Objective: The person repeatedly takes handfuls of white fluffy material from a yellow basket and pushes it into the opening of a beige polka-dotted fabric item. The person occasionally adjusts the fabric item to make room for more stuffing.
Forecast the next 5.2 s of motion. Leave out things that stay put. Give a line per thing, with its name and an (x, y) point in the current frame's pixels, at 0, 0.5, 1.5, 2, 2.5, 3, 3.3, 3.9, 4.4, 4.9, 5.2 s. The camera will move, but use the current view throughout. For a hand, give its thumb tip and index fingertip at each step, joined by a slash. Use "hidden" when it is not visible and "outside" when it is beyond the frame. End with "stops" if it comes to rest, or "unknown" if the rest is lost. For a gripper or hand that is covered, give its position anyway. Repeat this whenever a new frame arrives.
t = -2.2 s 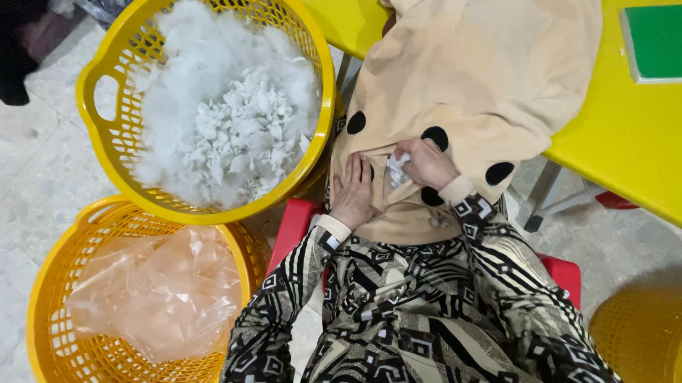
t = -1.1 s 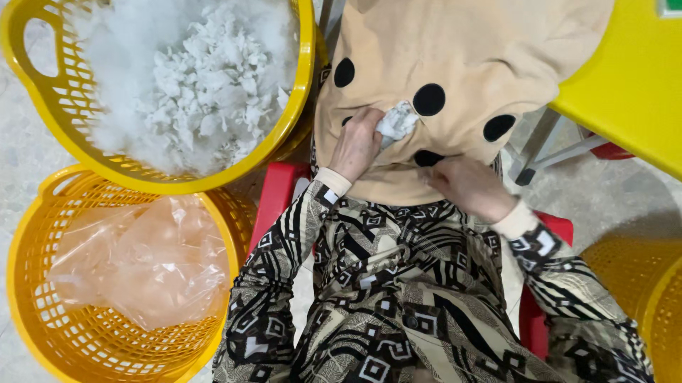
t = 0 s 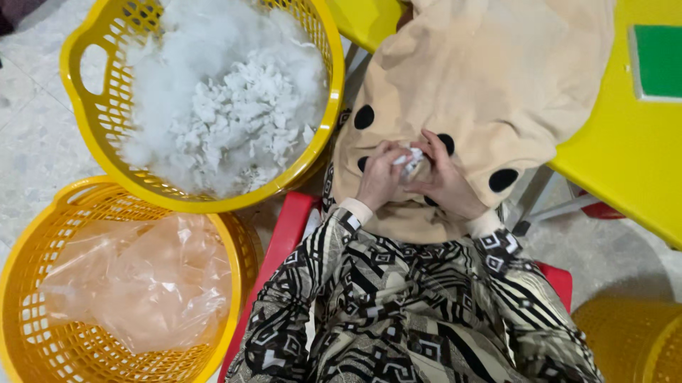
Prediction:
beige polka-dotted fabric cover: (469, 96) (464, 101) (475, 92) (457, 88) (457, 88) (457, 88) (457, 88) (466, 98) stops
clump of white stuffing: (409, 162) (399, 161) (386, 157) (386, 157) (386, 157) (386, 157) (385, 159) (400, 159) (399, 177) (416, 171) (428, 162)
left hand: (404, 164)/(408, 154) (388, 163)/(397, 154) (297, 107)/(297, 106) (195, 120)/(193, 118) (212, 139)/(187, 104) (240, 145)/(211, 96) (357, 141)/(352, 124) (385, 138)/(393, 134) (389, 184)/(377, 152) (378, 211)/(365, 145) (383, 213)/(367, 146)
right hand: (405, 184)/(420, 128) (394, 176)/(404, 137) (386, 155)/(390, 125) (287, 64)/(283, 59) (249, 122)/(233, 73) (313, 103)/(299, 79) (417, 136)/(416, 127) (412, 182)/(417, 165) (396, 179)/(391, 162) (427, 164)/(407, 153) (428, 163)/(414, 155)

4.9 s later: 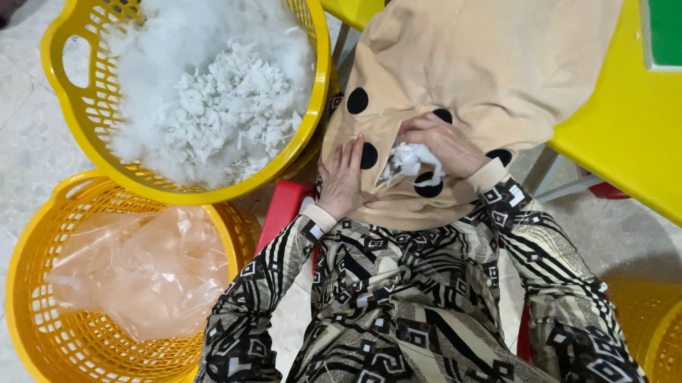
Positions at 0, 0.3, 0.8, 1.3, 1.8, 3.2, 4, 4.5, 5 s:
beige polka-dotted fabric cover: (464, 80) (465, 80) (469, 81) (469, 71) (479, 32) stops
clump of white stuffing: (410, 162) (420, 155) (431, 142) (441, 135) outside (145, 51) (131, 25) (129, 27) (145, 30)
left hand: (375, 202)/(359, 135) (379, 204)/(361, 136) (421, 188)/(401, 110) (405, 199)/(390, 129) (274, 92)/(259, 75) (107, 39)/(111, 47) (131, 34)/(141, 40) (116, 48)/(119, 51) (117, 60)/(112, 54)
right hand: (422, 154)/(402, 142) (421, 155)/(407, 146) (434, 141)/(420, 125) (456, 135)/(443, 115) (298, 13)/outside (162, 54)/(160, 47) (147, 30)/(147, 21) (143, 5)/(146, 7) outside

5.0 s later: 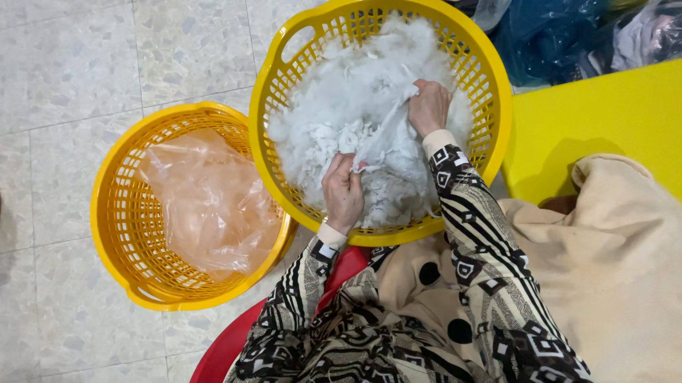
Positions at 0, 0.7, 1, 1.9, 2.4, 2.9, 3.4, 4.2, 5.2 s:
clump of white stuffing: (386, 133) (386, 150) (371, 146) (369, 140) (384, 149) (387, 146) (373, 150) (386, 156) (381, 150)
left hand: (359, 165)/(359, 158) (340, 183)/(343, 182) (312, 184)/(317, 186) (317, 148)/(303, 126) (374, 173)/(367, 175) (335, 179)/(334, 177) (371, 189)/(359, 162) (334, 208)/(326, 205) (379, 171)/(379, 163)
right hand: (413, 95)/(408, 90) (445, 95)/(442, 94) (450, 95)/(447, 95) (457, 118)/(468, 74) (410, 131)/(410, 129) (454, 110)/(454, 110) (394, 164)/(385, 143) (458, 114)/(457, 115) (393, 176)/(389, 155)

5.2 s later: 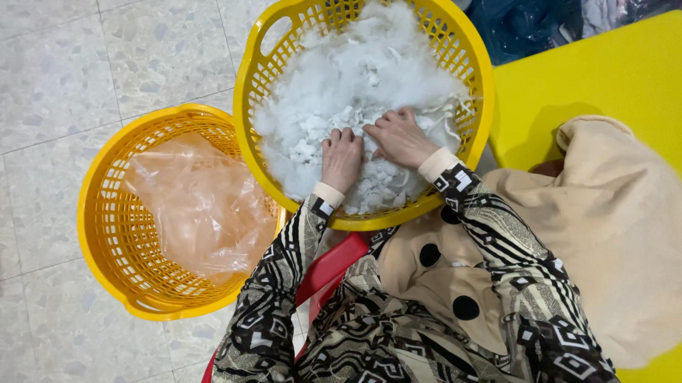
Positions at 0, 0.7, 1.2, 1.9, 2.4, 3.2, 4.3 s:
clump of white stuffing: (360, 130) (358, 139) (371, 138) (382, 135) (364, 152) (365, 148) (342, 139)
left hand: (360, 151)/(360, 144) (355, 164)/(354, 165) (366, 190)/(355, 171) (374, 144)/(367, 151) (340, 177)/(341, 179) (357, 150)/(356, 147) (328, 130)/(328, 131)
right hand: (374, 155)/(369, 134) (376, 129)/(379, 134) (390, 106)/(408, 106) (403, 126)/(399, 127) (396, 110)/(392, 111) (370, 151)/(376, 150) (352, 144)/(358, 146)

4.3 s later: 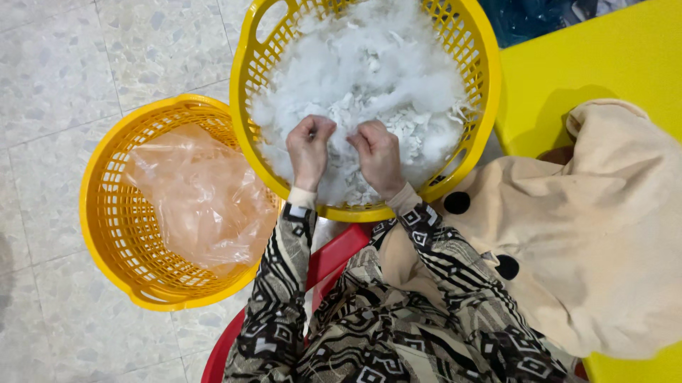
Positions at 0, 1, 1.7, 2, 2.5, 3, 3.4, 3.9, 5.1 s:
clump of white stuffing: (341, 133) (369, 116) (354, 123) (356, 126) (378, 143) (368, 149) (368, 149) (368, 149) (361, 143)
left hand: (327, 125)/(327, 126) (354, 143)/(341, 115) (347, 141)/(350, 122) (361, 146)/(357, 134) (339, 186)/(339, 175) (350, 138)/(325, 104) (355, 114)/(351, 120) (309, 133)/(307, 94) (315, 175)/(320, 152)
right hand: (351, 138)/(357, 140) (423, 112)/(426, 89) (373, 135)/(384, 101) (366, 115)/(366, 111) (455, 47)/(454, 55) (411, 99)/(413, 72) (429, 95)/(430, 70) (355, 170)/(360, 155) (422, 93)/(428, 98)

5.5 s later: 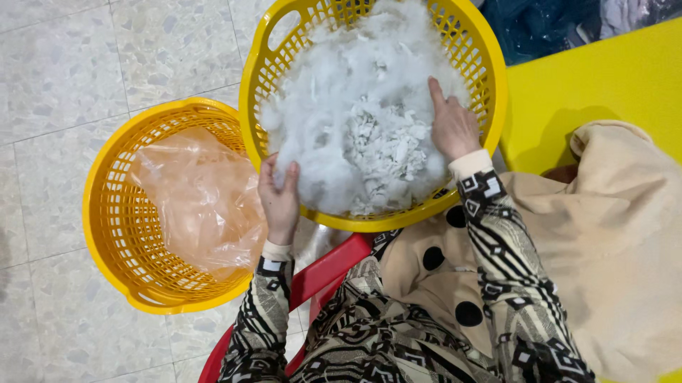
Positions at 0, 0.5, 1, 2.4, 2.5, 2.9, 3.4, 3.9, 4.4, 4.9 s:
clump of white stuffing: (320, 165) (357, 146) (408, 136) (388, 111) (383, 136) (360, 157) (364, 144) (368, 176) (405, 146) (381, 116)
left hand: (292, 165)/(287, 156) (341, 144)/(344, 139) (223, 89)/(242, 99) (374, 143)/(372, 123) (370, 148)/(373, 140) (342, 165)/(343, 152) (358, 155)/(330, 117) (298, 113)/(316, 101) (386, 138)/(376, 103) (385, 145)/(374, 127)
right hand: (443, 111)/(439, 81) (367, 159)/(371, 143) (430, 154)/(435, 148) (391, 135)/(413, 101) (384, 127)/(389, 129) (493, 60)/(496, 56) (423, 137)/(427, 98) (390, 174)/(381, 160) (428, 143)/(431, 124) (433, 144)/(407, 124)

